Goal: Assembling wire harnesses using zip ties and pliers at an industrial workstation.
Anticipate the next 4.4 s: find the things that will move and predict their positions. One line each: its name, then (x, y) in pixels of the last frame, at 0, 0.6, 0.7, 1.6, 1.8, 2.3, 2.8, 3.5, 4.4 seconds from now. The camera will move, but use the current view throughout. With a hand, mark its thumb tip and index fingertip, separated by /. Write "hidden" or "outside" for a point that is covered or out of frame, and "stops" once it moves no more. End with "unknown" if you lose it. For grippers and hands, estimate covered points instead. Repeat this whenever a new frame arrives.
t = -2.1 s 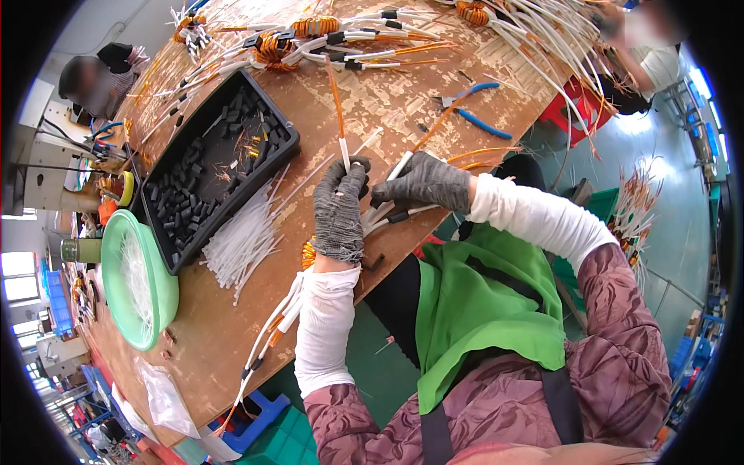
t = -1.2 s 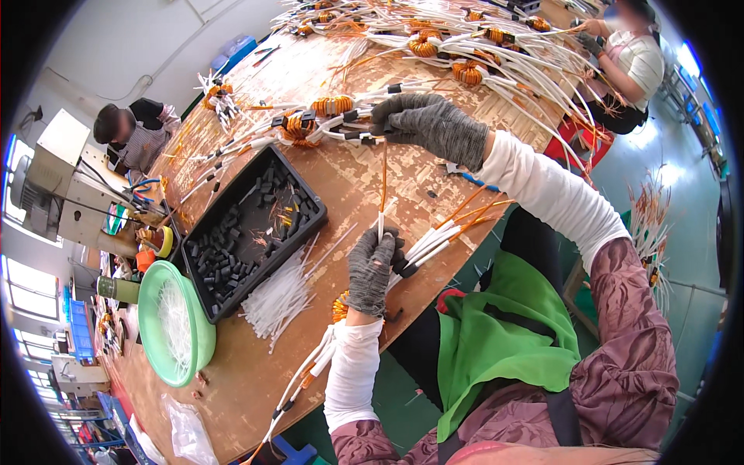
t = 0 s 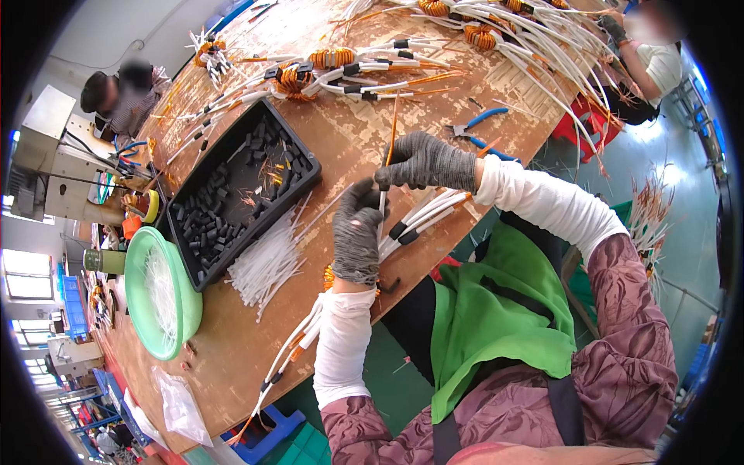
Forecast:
orange toroid coil with white-sleeved leads: (331, 277) (362, 291) (355, 279) (368, 265) stops
short black sleeve: (384, 184) (376, 219) (382, 217) (390, 195) stops
bunch of white zip ties: hidden hidden hidden hidden hidden hidden (249, 282) (239, 284) (189, 259)
left hand: (379, 211)/(374, 182) (342, 209)/(337, 190) (332, 242)/(321, 221) (304, 295)/(280, 282) (257, 317)/(238, 305) (267, 301)/(256, 292) (261, 305)/(254, 288) (240, 293)/(235, 284) (216, 294)/(218, 284)
right hand: (381, 177)/(385, 178) (371, 216)/(380, 219) (378, 212)/(389, 215) (466, 209)/(461, 195) (469, 222)/(465, 210) (465, 235)/(459, 227) (473, 241)/(470, 232) (476, 241)/(472, 234) (427, 264)/(422, 252)

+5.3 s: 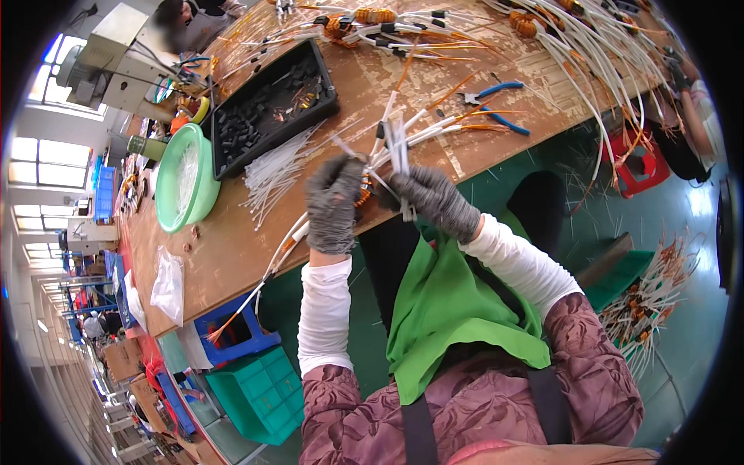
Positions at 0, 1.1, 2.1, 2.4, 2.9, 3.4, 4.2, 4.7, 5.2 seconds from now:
orange toroid coil with white-sleeved leads: (363, 189) (353, 186) (334, 183) (332, 182) (337, 185) (339, 180) (344, 173) (352, 159) (349, 176)
bunch of white zip ties: (399, 153) (425, 137) (414, 140) (415, 144) (415, 144) (418, 156) (427, 161) (463, 134) (437, 129)
white zip tie: (355, 157) (318, 160) (379, 145) (386, 157) (389, 155) (396, 155) (407, 155) (404, 168) (404, 168)
white zip tie: hidden hidden hidden hidden hidden hidden hidden (354, 125) (382, 104)
left hand: (361, 162)/(364, 158) (331, 169)/(333, 162) (378, 155)/(387, 147) (385, 164)/(388, 154) (388, 159)/(390, 148) (399, 176)/(404, 161) (407, 168)/(405, 163) (384, 139)/(383, 142) (390, 116)/(392, 123)
right hand: (400, 178)/(387, 185) (413, 157)/(406, 157) (409, 164)/(407, 170) (409, 167)/(407, 174) (410, 167)/(410, 174) (409, 177)/(406, 182) (424, 178)/(411, 198) (450, 149)/(432, 159) (426, 152)/(420, 156)

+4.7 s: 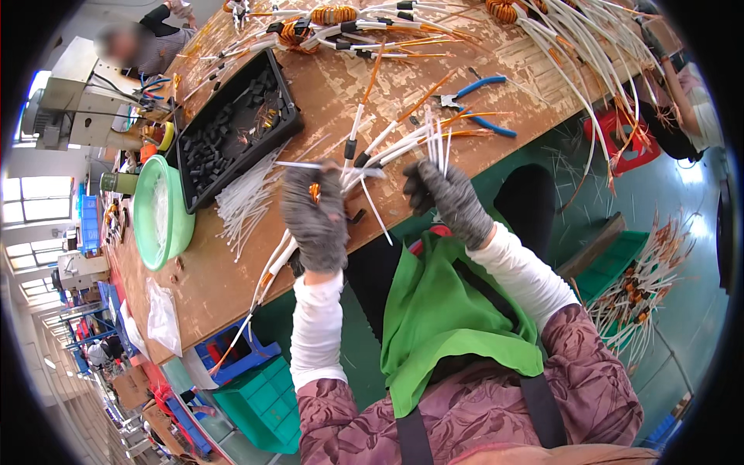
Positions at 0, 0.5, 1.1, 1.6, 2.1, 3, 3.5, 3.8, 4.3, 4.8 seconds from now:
orange toroid coil with white-sleeved leads: (316, 194) (317, 208) (305, 204) (311, 208) (312, 209) (317, 209) (317, 209) (323, 212) stops
bunch of white zip ties: (439, 145) (411, 139) (410, 147) (410, 145) (409, 161) (419, 189) (437, 134) (452, 157) (446, 157) (387, 205)
white zip tie: (308, 166) (346, 124) (367, 171) (381, 170) (382, 171) (391, 191) (376, 243) stops
left hand: (349, 168)/(349, 169) (357, 131)/(360, 138) (369, 176)/(374, 164) (373, 168)/(373, 156) (388, 193)/(391, 178) (389, 171)/(387, 155) (388, 171)/(388, 165) (343, 207)/(328, 179) (333, 206)/(316, 183) (336, 201)/(321, 179)
right hand: (426, 165)/(407, 176) (401, 167)/(395, 171) (397, 177)/(401, 182) (400, 172)/(401, 182) (396, 194)/(400, 196) (403, 221)/(408, 227) (419, 148)/(417, 165) (431, 177)/(427, 187) (422, 194)/(415, 205) (390, 214)/(402, 211)

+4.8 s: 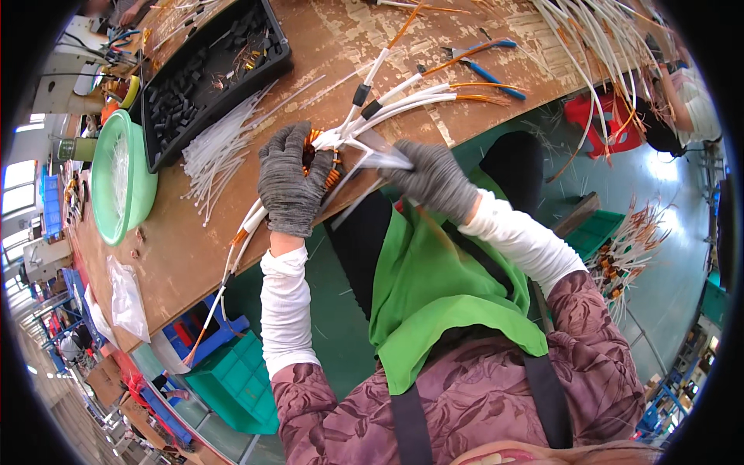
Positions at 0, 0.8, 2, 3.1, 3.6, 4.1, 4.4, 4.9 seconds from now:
orange toroid coil with white-sleeved leads: (319, 160) (312, 163) (320, 174) (292, 167) (293, 167) (300, 167) (288, 165) (317, 164)
bunch of white zip ties: (384, 159) (433, 88) (377, 98) (388, 95) (394, 99) (390, 115) (393, 151) (392, 96)
white zip tie: hidden (276, 137) (315, 99) (357, 131) (365, 132) (366, 140) (366, 145) (379, 165)
left hand: (325, 153)/(308, 128) (289, 135)/(291, 134) (320, 97)/(323, 98) (347, 127)/(346, 114) (362, 132)/(366, 118) (381, 149)/(380, 128) (354, 131)/(348, 113) (334, 164)/(303, 139)
right hand: (388, 169)/(400, 167) (431, 113)/(416, 130) (367, 136)/(366, 136) (375, 128)/(375, 141) (377, 139)/(375, 146) (378, 154)/(373, 151) (385, 181)/(372, 174) (381, 112)/(374, 131)

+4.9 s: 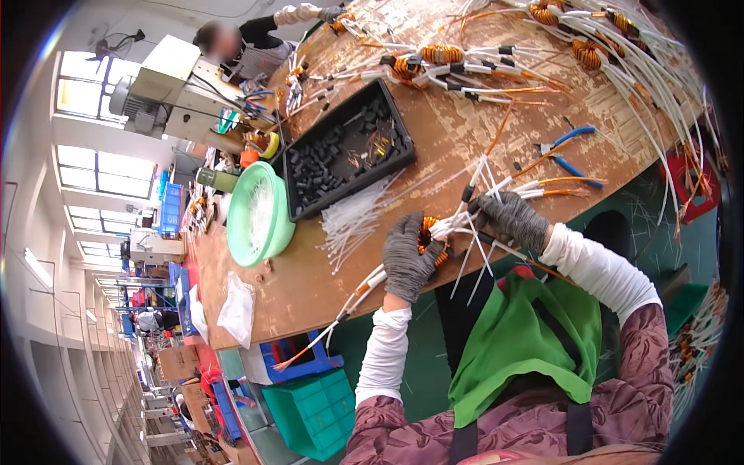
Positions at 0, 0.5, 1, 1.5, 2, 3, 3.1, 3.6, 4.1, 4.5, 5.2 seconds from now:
orange toroid coil with white-sleeved leads: (431, 238) (428, 236) (429, 238) (422, 232) (432, 237) (435, 244) (434, 244) (428, 240) (421, 240) (414, 232) (421, 237)
bunch of white zip ties: (492, 186) (481, 181) (491, 200) (483, 222) (514, 176) (497, 184) (496, 183) (502, 176) (498, 181) (500, 179) (500, 188)
white zip tie: hidden hidden hidden (441, 221) (416, 192) (448, 177) (445, 178) (460, 195) (448, 179) (471, 216) (483, 211)
left hand: (444, 239)/(422, 216) (443, 236)/(420, 212) (456, 230)/(442, 208) (462, 231)/(460, 225) (411, 191)/(411, 185) (452, 175)/(458, 173) (449, 177)/(457, 175) (461, 200)/(465, 186) (445, 179)/(452, 173) (467, 208)/(476, 199) (479, 215)/(480, 202)
right hand: (483, 200)/(477, 215) (477, 198)/(472, 211) (498, 217)/(487, 226) (487, 235)/(479, 230) (508, 199)/(502, 207) (485, 211)/(492, 220) (483, 210)/(491, 218) (495, 201)/(498, 217) (490, 212)/(491, 210) (495, 205)/(496, 219) (489, 220)/(488, 221)

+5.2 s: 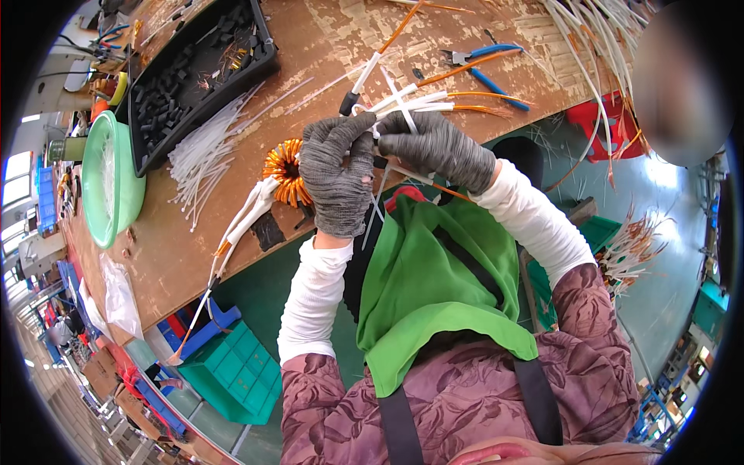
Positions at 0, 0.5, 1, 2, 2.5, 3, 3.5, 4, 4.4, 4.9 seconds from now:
orange toroid coil with white-sleeved leads: (291, 172) (288, 172) (294, 170) (275, 196) (303, 169) (305, 171) (280, 170) (285, 173) (279, 176) (285, 173)
bunch of white zip ties: (400, 102) (389, 179) (382, 170) (380, 101) (388, 75) (366, 90) (371, 84) (370, 86) (367, 87) (368, 118)
white zip tie: (374, 131) (374, 150) (379, 202) stops
white zip tie: hidden hidden hidden (328, 105) (292, 97) (305, 93) (345, 126) (338, 122) (349, 125) hidden
left hand: (370, 137)/(373, 120) (369, 126)/(374, 106) (321, 191)/(280, 147) (358, 119)/(359, 117) (288, 89)/(282, 89) (304, 86)/(299, 83) (342, 142)/(337, 125) (324, 124)/(321, 115) (338, 127)/(338, 114) (358, 154)/(357, 133)
right hand: (385, 143)/(383, 145) (383, 210)/(364, 193) (415, 160)/(416, 147) (381, 138)/(376, 170) (382, 100)/(370, 108) (360, 120)/(366, 134) (370, 127)/(364, 134) (370, 119)/(361, 128) (364, 118)/(362, 129) (370, 154)/(363, 150)

